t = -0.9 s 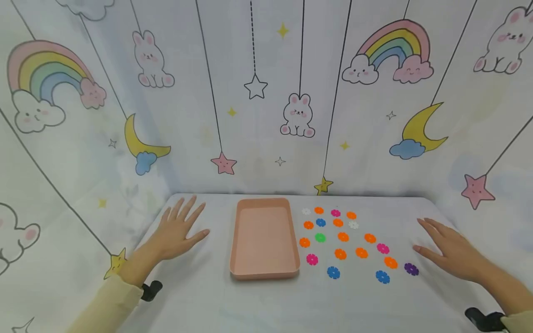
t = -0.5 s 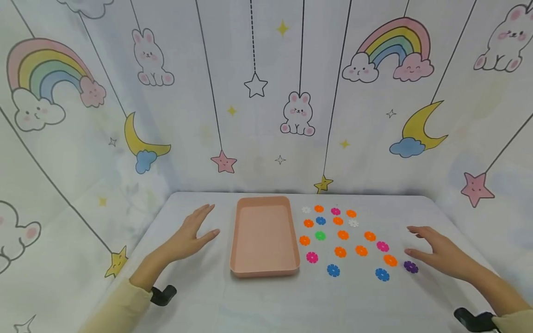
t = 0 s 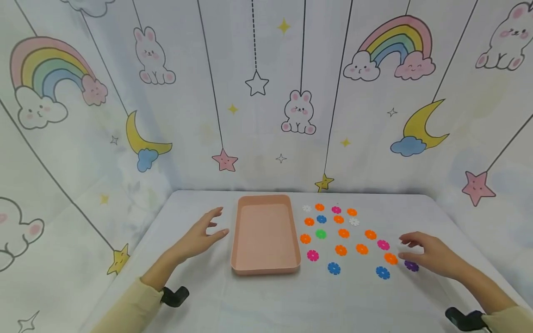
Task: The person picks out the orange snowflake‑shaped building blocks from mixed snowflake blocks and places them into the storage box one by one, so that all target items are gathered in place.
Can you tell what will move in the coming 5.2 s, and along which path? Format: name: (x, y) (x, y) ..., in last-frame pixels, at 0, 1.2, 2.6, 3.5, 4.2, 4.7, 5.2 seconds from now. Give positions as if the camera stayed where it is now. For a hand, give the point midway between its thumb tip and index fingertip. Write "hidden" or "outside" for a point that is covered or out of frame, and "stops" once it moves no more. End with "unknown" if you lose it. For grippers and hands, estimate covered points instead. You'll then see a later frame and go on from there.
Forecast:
orange snowflake block: (391, 258) (390, 257) (374, 249) (321, 240) (290, 240) (276, 243) (265, 245)
left hand: (226, 220) (236, 229) stops
right hand: (401, 250) (393, 260) (375, 250) (324, 241) (293, 240) (278, 243) (268, 245)

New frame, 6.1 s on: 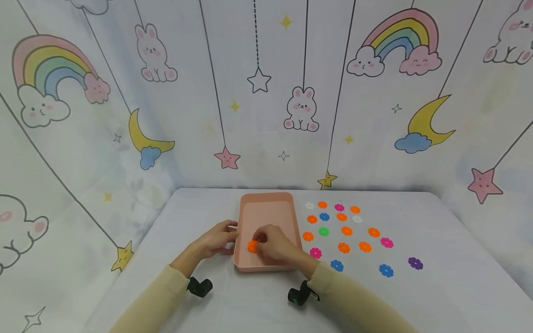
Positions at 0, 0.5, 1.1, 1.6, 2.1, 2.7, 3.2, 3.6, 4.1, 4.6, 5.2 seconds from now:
right hand: (256, 245) (254, 247) (258, 245) (283, 239) (318, 223) (349, 203) (360, 206) (361, 210) (360, 211) (362, 209) (352, 202)

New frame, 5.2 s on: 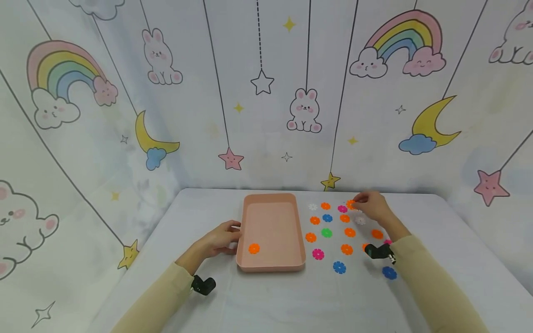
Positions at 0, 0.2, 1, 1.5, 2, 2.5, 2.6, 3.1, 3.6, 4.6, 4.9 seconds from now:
orange snowflake block: (351, 204) (341, 205) (301, 219) (284, 231) (271, 245) (266, 252) stops
right hand: (355, 203) (345, 204) (305, 219) (288, 230) (274, 244) (268, 250) (268, 250) (268, 250) (282, 244) (360, 220) (376, 224)

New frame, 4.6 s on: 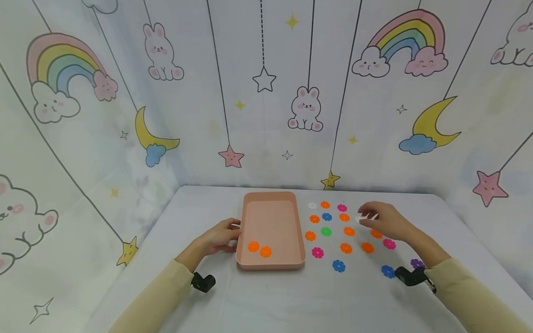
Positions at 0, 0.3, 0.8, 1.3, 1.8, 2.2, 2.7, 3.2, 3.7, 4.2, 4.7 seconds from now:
orange snowflake block: (376, 234) (376, 234) (377, 233) (376, 234) (376, 233) (375, 231) (361, 225) (343, 222) (315, 223) (298, 228) (282, 232)
right hand: (360, 219) (376, 223) (384, 230) (383, 234) (383, 233) (382, 230) (366, 225) (348, 221) (320, 223) (303, 227) (286, 231)

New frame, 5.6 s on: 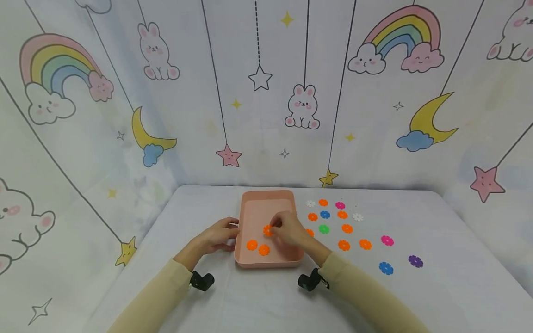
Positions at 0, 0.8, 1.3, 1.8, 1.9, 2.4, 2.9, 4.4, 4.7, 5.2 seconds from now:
orange snowflake block: (366, 244) (366, 244) (366, 244) (366, 244) (366, 244) (366, 244) (364, 244) (339, 228) (322, 227) (295, 230)
right hand: (272, 229) (269, 235) (281, 229) (325, 226) (334, 226) (364, 237) (368, 243) (344, 227) (327, 226) (300, 229)

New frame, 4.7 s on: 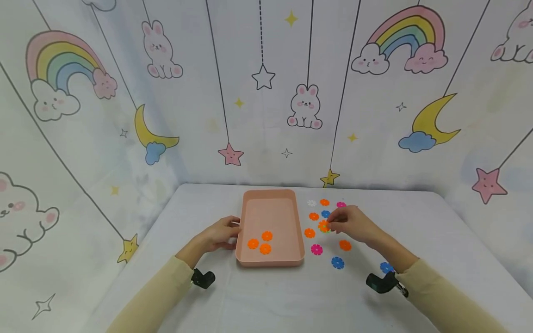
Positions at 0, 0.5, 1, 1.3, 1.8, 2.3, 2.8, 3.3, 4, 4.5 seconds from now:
orange snowflake block: (324, 227) (297, 229) (279, 237) stops
right hand: (328, 225) (301, 229) (283, 236) (280, 239) (280, 239) (290, 231) (332, 228) (351, 239) (348, 245) (353, 244)

